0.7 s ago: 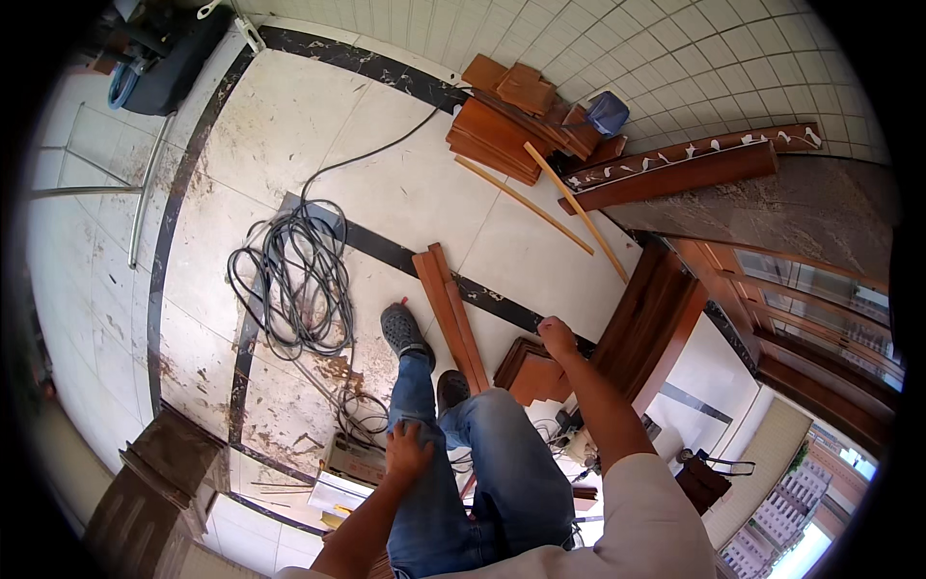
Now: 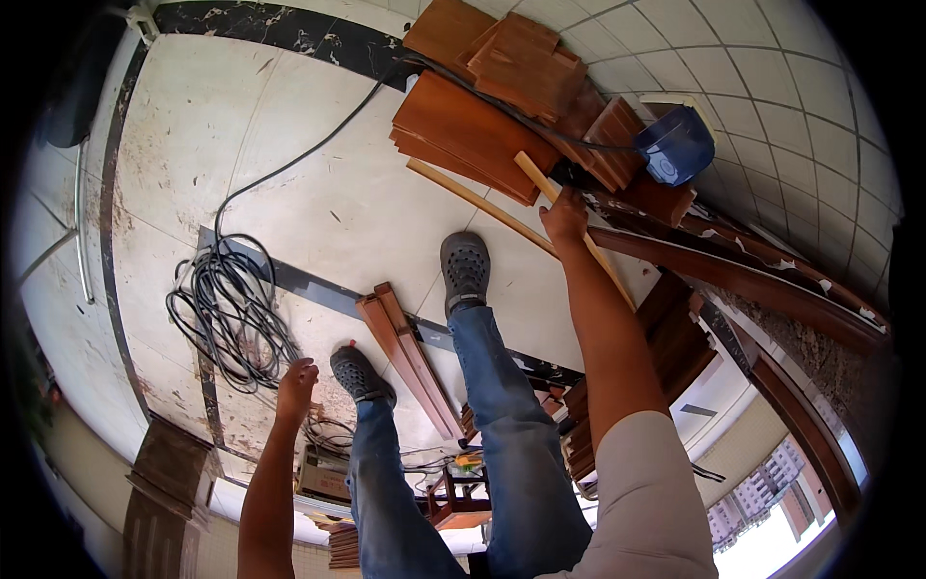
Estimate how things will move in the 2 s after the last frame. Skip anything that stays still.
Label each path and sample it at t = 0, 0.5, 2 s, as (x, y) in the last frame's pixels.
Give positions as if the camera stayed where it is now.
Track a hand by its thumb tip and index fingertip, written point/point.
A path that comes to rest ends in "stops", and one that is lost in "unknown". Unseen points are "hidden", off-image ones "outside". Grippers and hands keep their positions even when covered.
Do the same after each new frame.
stack of reddish-brown wooden panels: (470, 135) (470, 135) (467, 309)
thin light wooden strip: (577, 226) (549, 243) (549, 243)
left hand: (314, 368)/(313, 362) (396, 96)/(373, 103) (376, 347)/(366, 318)
right hand: (546, 204)/(564, 192) (564, 180)/(553, 184) (585, 277)/(559, 273)

